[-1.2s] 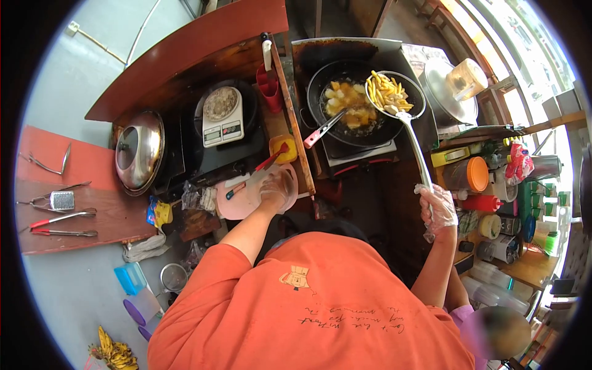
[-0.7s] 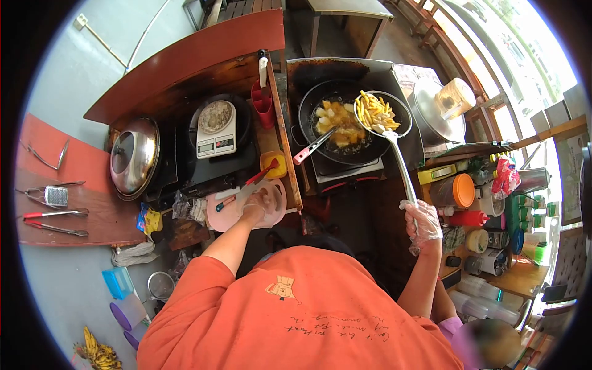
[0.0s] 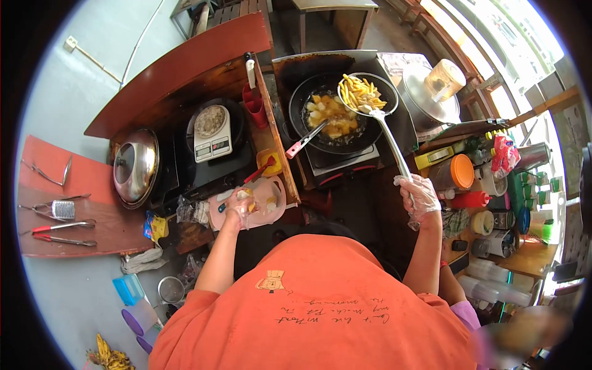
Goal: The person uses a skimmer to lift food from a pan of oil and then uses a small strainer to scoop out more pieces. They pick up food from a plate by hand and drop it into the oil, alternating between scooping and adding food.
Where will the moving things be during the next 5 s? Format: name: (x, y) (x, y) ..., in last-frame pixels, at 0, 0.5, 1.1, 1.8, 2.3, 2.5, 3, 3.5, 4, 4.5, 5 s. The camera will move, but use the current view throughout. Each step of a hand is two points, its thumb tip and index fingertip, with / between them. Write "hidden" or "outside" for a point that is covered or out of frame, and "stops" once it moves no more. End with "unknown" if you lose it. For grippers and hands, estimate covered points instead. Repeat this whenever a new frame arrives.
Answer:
long-handled metal skimmer with fries: (373, 105) (389, 108) (392, 112) (360, 113) (371, 118) (375, 117) (384, 112) (397, 118) (400, 119) stops
metal ladle with pink handle: (308, 138) (308, 138) (308, 138) (308, 138) (308, 138) (308, 138) (308, 138) (317, 133) (312, 117) (303, 98) (304, 131)
handful of yellow and white food pieces: (248, 198) (315, 136) hidden hidden hidden hidden hidden hidden hidden hidden hidden
handful of yellow and white food pieces: (271, 203) (271, 203) (271, 203) (271, 203) (268, 201) (267, 200) (277, 152) hidden hidden hidden hidden
left hand: (252, 197)/(246, 186) (314, 141)/(318, 132) (312, 130)/(313, 121) (272, 208)/(263, 192) (271, 202)/(272, 198) (265, 199)/(267, 195) (283, 155)/(281, 146) (310, 139)/(305, 129) (315, 118)/(308, 112) (292, 111)/(293, 103) (294, 137)/(293, 132)
right hand: (402, 177)/(402, 181) (409, 181)/(410, 185) (409, 185)/(413, 190) (394, 183)/(393, 186) (398, 189)/(399, 192) (402, 187)/(401, 191) (405, 183)/(405, 185) (412, 192)/(416, 197) (412, 194)/(415, 199) (414, 194)/(418, 198) (418, 192)/(421, 197)

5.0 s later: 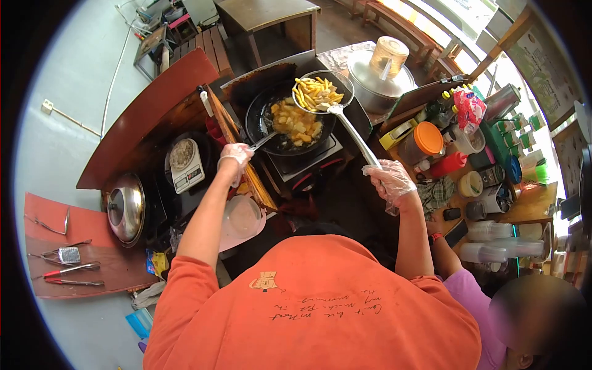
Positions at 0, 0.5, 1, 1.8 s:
long-handled metal skimmer with fries: (330, 101) (326, 103) (321, 97) (295, 105)
metal ladle with pink handle: (261, 142) (252, 129) (255, 118) (243, 155)
left hand: (251, 150)/(250, 145) (239, 143)/(238, 137) (245, 133)/(246, 128) (235, 178)/(228, 169)
right hand: (368, 167)/(374, 171) (364, 167)/(370, 170) (357, 166)/(365, 170) (314, 180)/(319, 180)

